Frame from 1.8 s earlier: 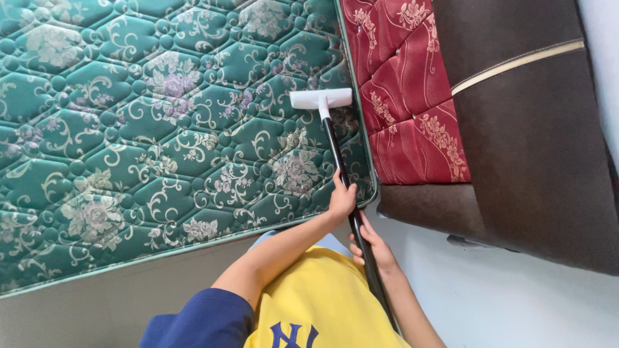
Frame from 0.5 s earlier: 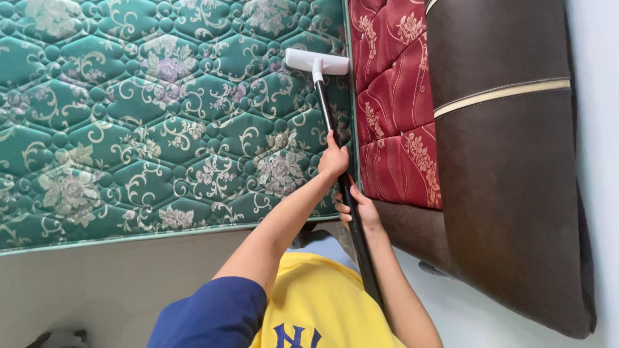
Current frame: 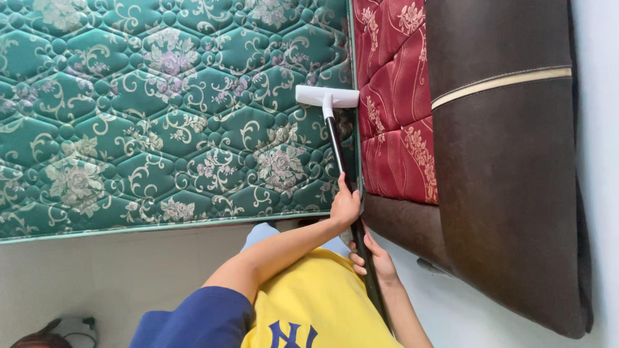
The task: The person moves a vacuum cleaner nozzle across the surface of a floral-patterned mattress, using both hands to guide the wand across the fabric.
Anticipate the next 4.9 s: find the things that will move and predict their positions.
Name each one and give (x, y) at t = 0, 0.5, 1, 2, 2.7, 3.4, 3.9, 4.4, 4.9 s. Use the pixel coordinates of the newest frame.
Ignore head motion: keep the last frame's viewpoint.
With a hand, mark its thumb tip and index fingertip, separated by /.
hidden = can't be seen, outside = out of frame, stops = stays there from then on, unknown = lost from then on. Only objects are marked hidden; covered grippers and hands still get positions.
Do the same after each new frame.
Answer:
black vacuum wand with white nozzle: (343, 176) (340, 145) (336, 176) (316, 174) (308, 194) (306, 192) (310, 211) (313, 240) (324, 234)
left hand: (357, 190)/(339, 171) (348, 158)/(333, 139) (342, 187)/(330, 169) (325, 186)/(315, 168) (318, 205)/(307, 187) (315, 201)/(306, 184) (321, 217)/(308, 200) (324, 249)/(311, 231) (334, 238)/(321, 220)
right hand: (368, 236)/(360, 219) (355, 198)/(352, 182) (338, 234)/(345, 217) (319, 237)/(323, 216) (313, 262)/(315, 239) (314, 258)/(314, 236) (320, 278)/(319, 254) (326, 318)/(324, 292) (336, 306)/(335, 280)

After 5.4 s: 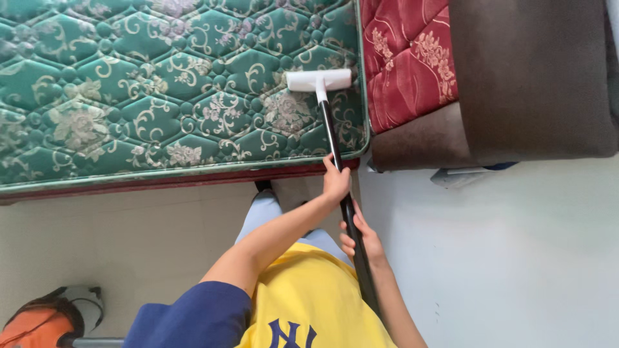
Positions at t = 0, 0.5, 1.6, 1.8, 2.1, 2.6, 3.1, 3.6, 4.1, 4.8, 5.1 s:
black vacuum wand with white nozzle: (338, 159) (308, 119) (293, 100) (295, 103) (289, 118) (275, 88) (284, 125) (272, 95) (284, 156) (279, 175) (274, 155)
left hand: (346, 168)/(331, 153) (317, 125)/(304, 113) (304, 112)/(289, 92) (307, 117)/(291, 97) (299, 131)/(287, 116) (287, 96)/(273, 79) (295, 135)/(281, 117) (282, 101)/(268, 83) (295, 163)/(280, 144) (289, 181)/(274, 165) (283, 162)/(270, 146)
right hand: (358, 217)/(353, 200) (323, 167)/(321, 152) (306, 147)/(305, 133) (305, 143)/(307, 127) (305, 171)/(306, 155) (289, 138)/(290, 124) (293, 176)/(297, 160) (282, 143)/(286, 129) (297, 210)/(300, 193) (293, 223)/(293, 205) (285, 198)/(286, 181)

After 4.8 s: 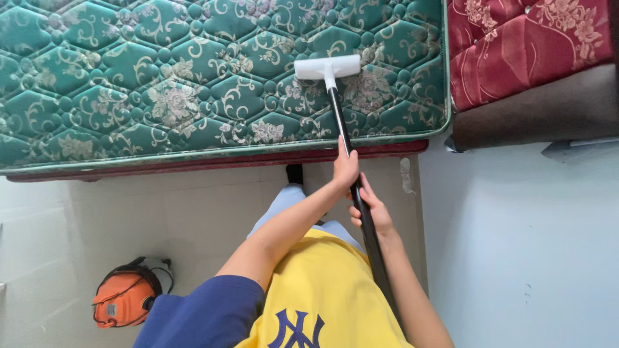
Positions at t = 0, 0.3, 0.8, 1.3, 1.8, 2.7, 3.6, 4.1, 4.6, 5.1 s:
black vacuum wand with white nozzle: (346, 143) (341, 123) (334, 100) (331, 94) (327, 99) (319, 96) (310, 118) (309, 131) (307, 128) (305, 92)
left hand: (354, 151)/(338, 134) (348, 132)/(334, 116) (341, 109)/(328, 94) (338, 103)/(325, 89) (335, 109)/(321, 95) (326, 107)/(313, 92) (318, 127)/(304, 112) (318, 138)/(304, 121) (316, 139)/(302, 124) (312, 102)/(300, 88)
right hand: (364, 190)/(361, 173) (356, 165)/(353, 149) (346, 142)/(346, 128) (343, 135)/(345, 122) (341, 141)/(341, 129) (328, 136)/(329, 124) (319, 161)/(321, 147) (317, 174)/(320, 159) (315, 171)/(318, 158) (311, 131)/(316, 119)

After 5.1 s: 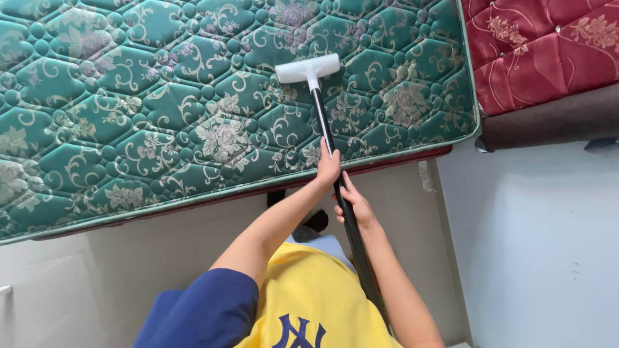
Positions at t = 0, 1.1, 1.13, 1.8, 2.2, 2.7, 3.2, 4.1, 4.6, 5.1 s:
black vacuum wand with white nozzle: (330, 145) (331, 143) (331, 143) (325, 146) (320, 157) (311, 157) (309, 168) (312, 206) (292, 137) (298, 153)
left hand: (336, 151)/(321, 137) (338, 151)/(323, 137) (338, 152)/(323, 138) (333, 154)/(317, 138) (327, 166)/(311, 150) (318, 163)/(301, 146) (315, 174)/(299, 156) (322, 211)/(304, 191) (302, 143)/(284, 126) (308, 160)/(290, 145)
right hand: (343, 188)/(344, 172) (344, 186)/(345, 170) (344, 188)/(346, 172) (339, 189)/(341, 173) (335, 204)/(335, 187) (326, 200)/(323, 183) (327, 229)/(325, 209) (336, 274)/(332, 251) (314, 189)/(311, 173) (324, 205)/(320, 190)

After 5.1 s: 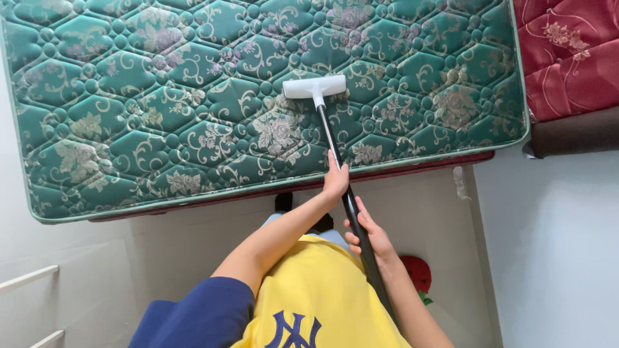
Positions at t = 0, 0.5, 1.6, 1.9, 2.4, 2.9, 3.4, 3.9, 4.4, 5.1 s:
black vacuum wand with white nozzle: (337, 159) (334, 143) (335, 159) (337, 186) (325, 148) (330, 196) (315, 172) (310, 167) (306, 166) (289, 133)
left hand: (345, 166)/(327, 150) (341, 148)/(324, 133) (343, 168)/(326, 153) (345, 194)/(328, 178) (332, 153)/(316, 138) (338, 199)/(321, 183) (323, 176)/(307, 161) (319, 173)/(302, 157) (316, 173)/(299, 157) (297, 142)/(284, 124)
right hand: (362, 214)/(358, 197) (356, 197)/(352, 181) (356, 221)/(354, 204) (360, 249)/(357, 231) (343, 204)/(343, 188) (349, 259)/(348, 240) (333, 234)/(333, 216) (326, 225)/(327, 208) (322, 225)/(321, 207) (303, 187)/(302, 171)

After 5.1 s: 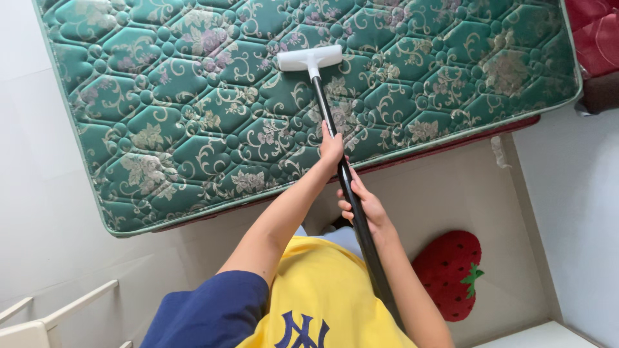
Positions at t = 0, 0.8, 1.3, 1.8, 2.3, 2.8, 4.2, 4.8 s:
black vacuum wand with white nozzle: (332, 130) (339, 154) (322, 127) (328, 151) (328, 148) (325, 129) (333, 162) (335, 169)
left hand: (339, 136)/(323, 121) (348, 157)/(329, 143) (328, 130)/(314, 117) (335, 154)/(322, 141) (335, 152)/(320, 138) (332, 131)/(317, 117) (339, 165)/(324, 154) (342, 173)/(326, 160)
right hand: (354, 182)/(349, 166) (359, 199)/(356, 182) (342, 168)/(340, 153) (351, 192)/(347, 177) (351, 191)/(347, 175) (347, 167)/(342, 152) (369, 219)/(362, 195) (375, 224)/(366, 204)

